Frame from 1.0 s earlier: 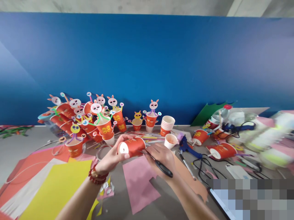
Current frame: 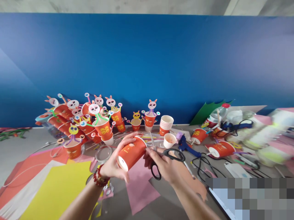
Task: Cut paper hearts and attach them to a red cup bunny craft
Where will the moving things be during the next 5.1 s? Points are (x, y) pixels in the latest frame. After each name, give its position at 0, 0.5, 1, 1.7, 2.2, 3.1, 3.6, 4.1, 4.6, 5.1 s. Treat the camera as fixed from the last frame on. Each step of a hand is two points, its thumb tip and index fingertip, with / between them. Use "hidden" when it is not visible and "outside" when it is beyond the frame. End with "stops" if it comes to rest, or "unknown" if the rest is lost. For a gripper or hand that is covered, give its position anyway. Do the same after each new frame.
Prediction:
red paper cup: (132, 153) (125, 156) (126, 154) (128, 153) (128, 154) (128, 155) (125, 152) (130, 155) (135, 161) (133, 152)
black-handled scissors: (158, 156) (154, 161) (152, 162) (153, 164) (152, 161) (156, 175) (163, 165) (156, 172) (153, 173) (157, 166)
left hand: (128, 183)/(135, 141) (134, 172)/(130, 142) (132, 163)/(129, 152) (130, 159)/(134, 151) unknown
right hand: (148, 148)/(147, 159) (144, 150)/(141, 167) (144, 156)/(143, 170) (143, 159)/(145, 171) (143, 151)/(143, 169) (144, 164)/(146, 173) (149, 156)/(150, 173) (144, 165)/(146, 179) (145, 173)/(153, 185) (145, 160)/(149, 177)

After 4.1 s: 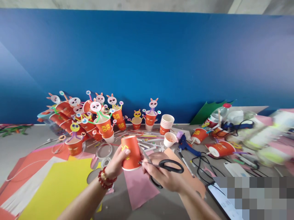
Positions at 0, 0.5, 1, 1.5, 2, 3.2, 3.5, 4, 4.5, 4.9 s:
red paper cup: (131, 152) (136, 159) (134, 150) (133, 151) (131, 150) (129, 148) (129, 147) (137, 147) (137, 150) (138, 153)
black-handled scissors: (157, 169) (154, 170) (157, 164) (155, 171) (154, 169) (153, 157) (156, 164) (161, 163) (162, 158) (163, 160)
left hand: (130, 149)/(139, 150) (139, 153)/(144, 152) (135, 151)/(139, 137) (137, 147)/(138, 141) (136, 147)/(135, 138) (135, 156)/(125, 134) (133, 156)/(124, 134) (131, 147)/(132, 140) (138, 157)/(136, 133) (141, 160)/(141, 140)
right hand: (145, 162)/(147, 176) (146, 170)/(154, 182) (145, 157)/(149, 174) (146, 167)/(150, 176) (143, 162)/(145, 172) (144, 151)/(142, 166) (144, 157)/(142, 167) (151, 149)/(149, 156) (150, 150)/(146, 162) (151, 150)/(147, 163)

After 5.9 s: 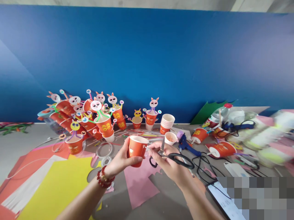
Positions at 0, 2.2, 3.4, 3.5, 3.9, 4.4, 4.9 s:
red paper cup: (137, 150) hidden (135, 159) (134, 155) (132, 149) stops
black-handled scissors: (166, 156) (150, 159) (150, 169) (153, 163) (164, 156) (156, 167) (154, 154)
right hand: (151, 151)/(149, 151) (140, 153)/(138, 166) (141, 169)/(146, 181) (142, 165)/(147, 177) (149, 153)/(147, 159) (142, 156)/(143, 161) (143, 155)/(143, 157)

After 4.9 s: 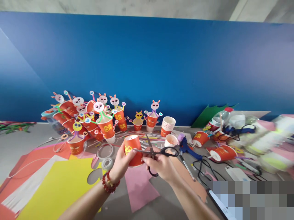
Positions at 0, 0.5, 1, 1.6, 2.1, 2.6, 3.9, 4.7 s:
red paper cup: (134, 150) (135, 152) (128, 145) (125, 145) (126, 149) (125, 152) (130, 149) (134, 157)
black-handled scissors: (155, 155) (156, 155) (164, 155) (162, 159) (156, 167) (156, 166) (158, 161) (157, 169)
left hand: (136, 147)/(135, 141) (136, 151)/(136, 146) (125, 141)/(129, 139) (128, 146)/(130, 139) (131, 156)/(127, 145) (132, 156)/(128, 144) (132, 150)/(135, 143) (140, 157)/(139, 150)
right hand: (144, 156)/(144, 158) (145, 160)/(146, 164) (149, 158)/(154, 157) (151, 153)/(148, 165) (143, 157)/(141, 170) (145, 153)/(141, 166) (145, 154)/(145, 168) (145, 166)/(157, 180)

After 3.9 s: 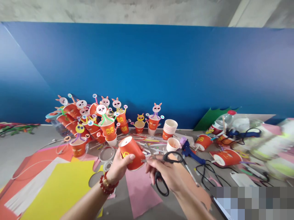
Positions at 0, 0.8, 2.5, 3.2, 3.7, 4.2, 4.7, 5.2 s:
red paper cup: (132, 153) (136, 160) (135, 154) (136, 156) (137, 155) (136, 153) (130, 151) (126, 157)
black-handled scissors: (161, 166) (159, 173) (170, 169) (162, 177) (162, 175) (165, 171) (167, 175) (161, 172)
left hand: (135, 153)/(137, 146) (142, 161)/(141, 153) (136, 151)/(141, 151) (140, 150)/(143, 146) (139, 148)/(143, 145) (134, 146)/(141, 145) (129, 151)/(131, 141) (132, 164)/(128, 147)
right hand: (147, 158)/(147, 172) (148, 171)/(160, 185) (154, 163)/(161, 177) (150, 162)/(150, 168) (152, 162)/(151, 167) (151, 161)/(156, 170) (152, 161)/(155, 177) (150, 157)/(146, 168)

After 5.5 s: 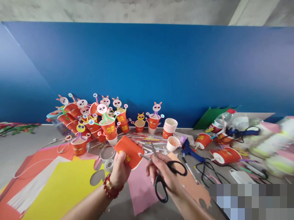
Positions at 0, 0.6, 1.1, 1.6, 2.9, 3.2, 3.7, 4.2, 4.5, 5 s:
red paper cup: (130, 152) (131, 152) (135, 152) (135, 150) (136, 151) (136, 152) (138, 154) (136, 151) (135, 150) (143, 153)
black-handled scissors: (162, 170) (162, 170) (165, 168) (169, 159) (161, 162) (164, 160) (162, 165) (161, 167) (165, 162) (165, 162)
left hand: (125, 149)/(132, 143) (127, 144)/(136, 143) (134, 142)/(139, 146) (135, 142)/(139, 145) (137, 143)/(139, 142) (135, 144)/(140, 142) (137, 146)/(140, 143) unknown
right hand: (153, 156)/(148, 168) (152, 156)/(148, 167) (153, 157)/(157, 174) (157, 149)/(154, 158) (148, 154)/(150, 158) (150, 156)/(154, 158) (148, 158)/(151, 162) (145, 156)/(151, 155) (148, 152)/(152, 152) (152, 148)/(159, 152)

